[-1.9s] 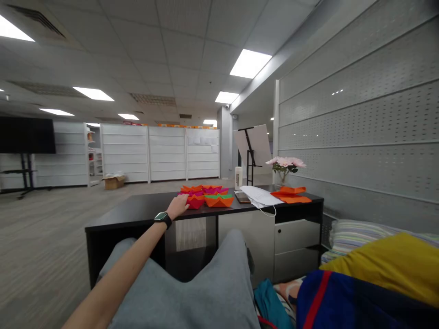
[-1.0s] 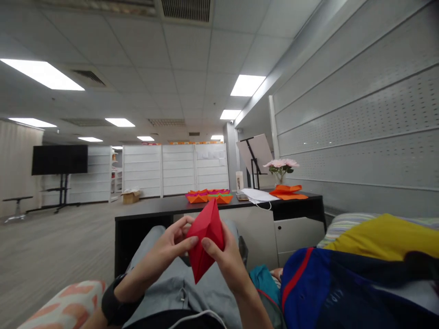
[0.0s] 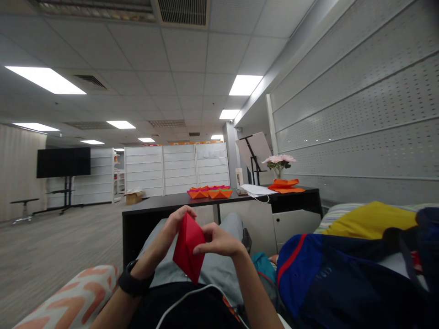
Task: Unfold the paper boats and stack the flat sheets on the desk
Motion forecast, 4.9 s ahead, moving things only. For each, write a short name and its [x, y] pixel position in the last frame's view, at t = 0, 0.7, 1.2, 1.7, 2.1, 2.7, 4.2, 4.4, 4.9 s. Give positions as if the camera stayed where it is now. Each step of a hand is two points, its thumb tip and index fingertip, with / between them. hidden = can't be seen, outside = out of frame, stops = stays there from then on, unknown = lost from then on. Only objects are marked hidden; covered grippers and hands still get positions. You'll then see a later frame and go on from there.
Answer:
red origami paper: [189, 247] [189, 252] [188, 251] [200, 277] [185, 257] [189, 244] [184, 251] [187, 250] [187, 244]
left hand: [185, 207]/[194, 219] [186, 253]/[193, 242] [191, 261]/[197, 261] [192, 262]/[194, 244] [182, 243]/[178, 241] [177, 241]/[168, 242] [181, 254]/[180, 229] [178, 252]/[187, 234] [186, 264]/[191, 240]
right hand: [192, 256]/[192, 248] [199, 252]/[188, 233] [189, 264]/[180, 244] [209, 242]/[202, 241] [192, 244]/[196, 207] [195, 242]/[191, 237] [184, 263]/[194, 260] [192, 283]/[198, 253] [192, 255]/[188, 238]

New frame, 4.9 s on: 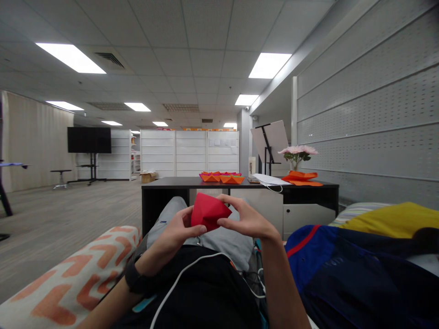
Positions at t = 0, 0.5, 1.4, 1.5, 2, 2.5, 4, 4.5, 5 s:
red origami paper: [209, 212] [207, 216] [207, 222] [206, 227] [206, 228] [203, 208] [202, 196] [205, 195] [216, 199]
left hand: [209, 228]/[211, 210] [206, 225]/[196, 234] [189, 222]/[197, 222] [192, 227]/[200, 226] [194, 237]/[207, 233] [183, 206]/[175, 187] [175, 196]/[163, 182] [185, 219]/[192, 212] [204, 258]/[209, 233]
right hand: [215, 221]/[209, 207] [215, 210]/[217, 206] [222, 213]/[223, 231] [212, 225]/[214, 223] [208, 227]/[204, 215] [225, 203]/[213, 198] [235, 179]/[237, 184] stops

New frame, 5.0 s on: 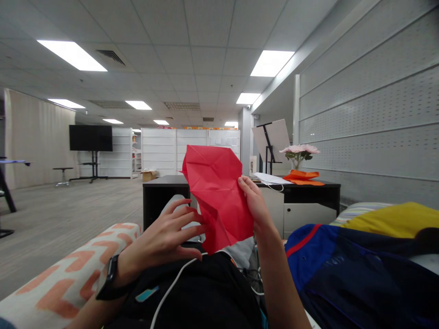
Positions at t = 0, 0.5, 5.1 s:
red origami paper: [218, 196] [219, 194] [173, 186]
left hand: [205, 254]/[211, 230] [194, 231]/[189, 239] [183, 173]/[182, 172]
right hand: [237, 178]/[237, 181] [246, 175]/[245, 178] [200, 159]/[198, 160]

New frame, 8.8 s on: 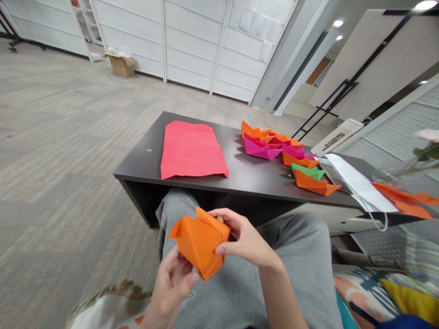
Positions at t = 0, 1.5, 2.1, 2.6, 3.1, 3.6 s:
orange origami paper: [201, 242] [226, 278] [218, 251] [208, 251] [220, 247] [224, 238]
left hand: [198, 268]/[196, 241] [214, 274]/[215, 262] [213, 269]/[203, 237] [202, 263]/[200, 243] [198, 264]/[179, 242] [191, 248]/[189, 235]
right hand: [212, 255]/[207, 216] [223, 247]/[217, 228] [230, 258]/[220, 232] [221, 281]/[203, 249] [245, 230]/[243, 227] [263, 208]/[254, 190]

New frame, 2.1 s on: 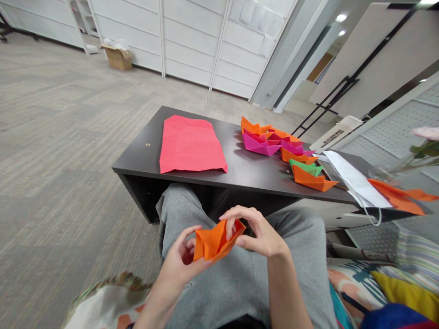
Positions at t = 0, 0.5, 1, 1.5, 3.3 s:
orange origami paper: [217, 241] [207, 242] [218, 237] [222, 229] [197, 216]
left hand: [212, 259]/[202, 230] [201, 254]/[199, 235] [197, 254]/[179, 233] [191, 239]/[188, 227] [184, 264]/[179, 237]
right hand: [228, 248]/[219, 224] [219, 271]/[202, 240] [243, 222]/[241, 220] [261, 200]/[253, 183] [248, 206]/[248, 207]

